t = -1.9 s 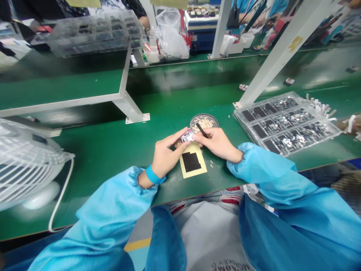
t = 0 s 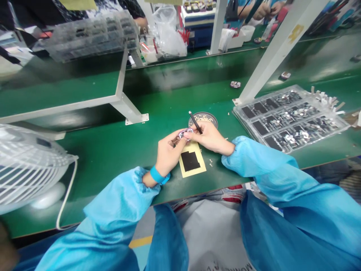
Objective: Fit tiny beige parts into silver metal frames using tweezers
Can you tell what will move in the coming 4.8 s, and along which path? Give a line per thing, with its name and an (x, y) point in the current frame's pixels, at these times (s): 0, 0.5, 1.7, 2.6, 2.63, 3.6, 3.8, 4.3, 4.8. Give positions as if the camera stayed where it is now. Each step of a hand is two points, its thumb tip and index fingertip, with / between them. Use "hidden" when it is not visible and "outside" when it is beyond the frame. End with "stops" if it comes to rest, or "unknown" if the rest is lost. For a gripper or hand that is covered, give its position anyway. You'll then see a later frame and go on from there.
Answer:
black tweezers: (196, 123) (200, 134) (210, 116) (219, 107) (219, 107) (198, 135) (198, 136) (208, 133) (205, 136)
small silver metal frame: (186, 134) (187, 136) (173, 123) (152, 108) stops
small silver metal frame: (235, 84) (235, 84) (235, 84) (231, 82) (231, 82) (180, 148) stops
left hand: (189, 137)/(189, 130) (186, 140)/(189, 131) (173, 124)/(173, 119) (227, 90)/(216, 83) (225, 91)/(216, 84) (187, 146)/(184, 144) (187, 146)/(183, 143) stops
right hand: (182, 137)/(189, 133) (191, 138)/(190, 135) (206, 119)/(202, 117) (215, 108)/(213, 116) (216, 107)/(214, 117) (192, 141)/(193, 139) (192, 140)/(195, 138) (199, 139)/(198, 137) (196, 142)/(194, 142)

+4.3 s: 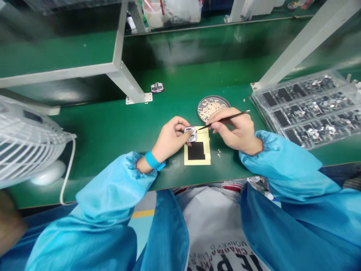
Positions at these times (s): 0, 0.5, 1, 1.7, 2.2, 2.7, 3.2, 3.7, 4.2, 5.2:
black tweezers: (224, 120) (219, 123) (221, 121) (224, 118) (217, 120) (321, 93) (327, 90) (221, 118) (219, 117) (218, 119)
small silver metal frame: (191, 134) (190, 134) (191, 134) (192, 130) (192, 120) (201, 131) (202, 135) (191, 136) (193, 130) (193, 124)
small black screen with flex cable: hidden hidden hidden hidden hidden hidden hidden (208, 116) (202, 120) (193, 129)
left hand: (196, 132)/(189, 128) (195, 132)/(189, 127) (196, 133)/(190, 127) (196, 125)/(192, 122) (187, 118)/(184, 113) (195, 128)/(191, 124) (200, 129)/(197, 127) (197, 129)/(194, 129) (194, 126)/(194, 125) (187, 125)/(193, 117)
right hand: (213, 126)/(211, 124) (208, 129)/(205, 129) (208, 128)/(206, 126) (211, 125)/(211, 123) (213, 116)/(211, 123) (300, 100)/(302, 100) (313, 98)/(315, 87) (211, 118)/(208, 115) (206, 121)/(208, 116) (199, 132)/(199, 132)

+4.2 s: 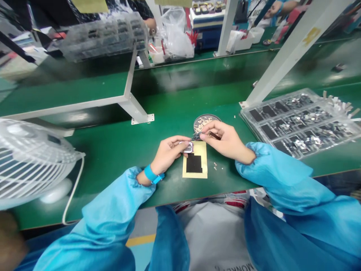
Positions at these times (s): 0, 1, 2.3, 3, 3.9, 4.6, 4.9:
black tweezers: (211, 134) (210, 136) (207, 136) (203, 132) (202, 139) (219, 118) (212, 125)
small silver metal frame: (187, 147) (188, 142) (191, 142) (188, 141) (192, 140) (195, 139) (191, 140)
small black screen with flex cable: (197, 137) (190, 145) (190, 143) stops
right hand: (200, 138)/(202, 133) (195, 148)/(195, 147) (191, 145)/(195, 138) (185, 145)/(198, 141) (194, 141)/(193, 139) (211, 120)/(210, 121) (205, 127)/(204, 126)

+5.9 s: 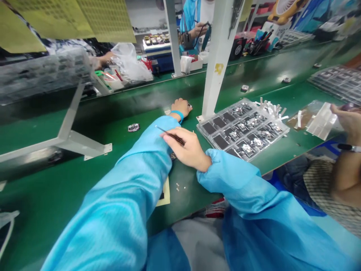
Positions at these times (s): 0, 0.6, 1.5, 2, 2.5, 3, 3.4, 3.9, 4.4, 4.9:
black tweezers: (171, 135) (162, 159) (161, 162) (162, 163) (162, 164) (162, 163) (163, 160) (160, 161) (161, 170) (163, 160)
small silver metal frame: (188, 105) (126, 183) (134, 183) (133, 183) (133, 183) (133, 183) (133, 182) (130, 184) (133, 186) (134, 186)
left hand: (191, 109)/(187, 106) (147, 169)/(147, 164) (152, 174)/(151, 169) (152, 173)/(149, 169) (152, 173)/(149, 169) (152, 176)/(149, 168) (151, 175)/(150, 167) (150, 176)/(150, 166) (151, 178)/(155, 167) (152, 180)/(156, 168)
right hand: (165, 138)/(161, 137) (154, 170)/(157, 166) (153, 171)/(156, 168) (153, 171)/(151, 170) (154, 172)/(150, 172) (152, 174)/(150, 171) (153, 173)/(154, 169) (151, 174)/(153, 170) (153, 178)/(147, 178) (151, 169)/(152, 167)

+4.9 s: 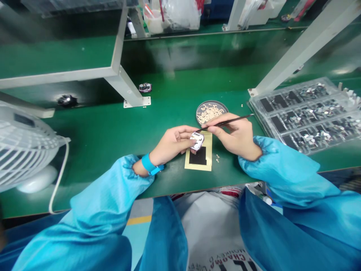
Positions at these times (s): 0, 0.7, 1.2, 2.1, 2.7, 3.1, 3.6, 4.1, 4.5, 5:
black tweezers: (225, 123) (274, 109) (317, 106) (207, 121) (207, 118) (207, 119) (209, 119) (204, 122) (204, 121) (212, 117)
small silver metal frame: (196, 141) (187, 136) (189, 138) (188, 126) (189, 127) (188, 126) (189, 126) (191, 129) stops
left hand: (201, 142)/(200, 132) (201, 137)/(198, 132) (200, 131)/(198, 136) (186, 123)/(191, 117) (196, 137)/(193, 116) (194, 135)/(191, 115) (196, 136)/(192, 116) (198, 136)/(197, 122) (198, 134)/(196, 125) (194, 134)/(196, 124)
right hand: (207, 129)/(206, 127) (266, 106)/(257, 107) (307, 111)/(313, 109) (198, 130)/(201, 132) (198, 128)/(203, 133) (197, 128)/(199, 130) (197, 128)/(201, 123) (190, 133)/(198, 129) (188, 129)/(199, 130) (201, 121)/(200, 125)

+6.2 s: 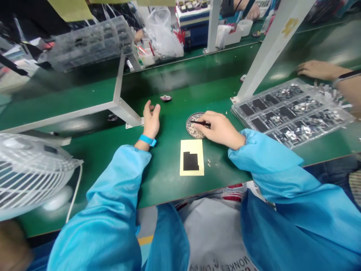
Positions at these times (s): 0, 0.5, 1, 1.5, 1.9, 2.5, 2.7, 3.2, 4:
black tweezers: (200, 123) (198, 126) (203, 127) (206, 122) (205, 123) (196, 136) (196, 136) (197, 139) (198, 140)
small silver metal frame: (244, 78) (244, 78) (227, 85) (205, 94) (174, 136) (173, 153) (177, 154) stops
left hand: (158, 106)/(154, 101) (197, 97)/(198, 93) (240, 82)/(241, 76) (203, 104)/(203, 91) (176, 131)/(179, 128) (184, 150)/(186, 148) (183, 152)/(188, 147) stops
right hand: (196, 126)/(196, 125) (197, 127)/(195, 127) (208, 126)/(209, 130) (201, 123)/(207, 135) (192, 131)/(194, 131) (188, 145)/(191, 143) (188, 145)/(191, 143) (188, 148)/(187, 147) (188, 151)/(187, 147)

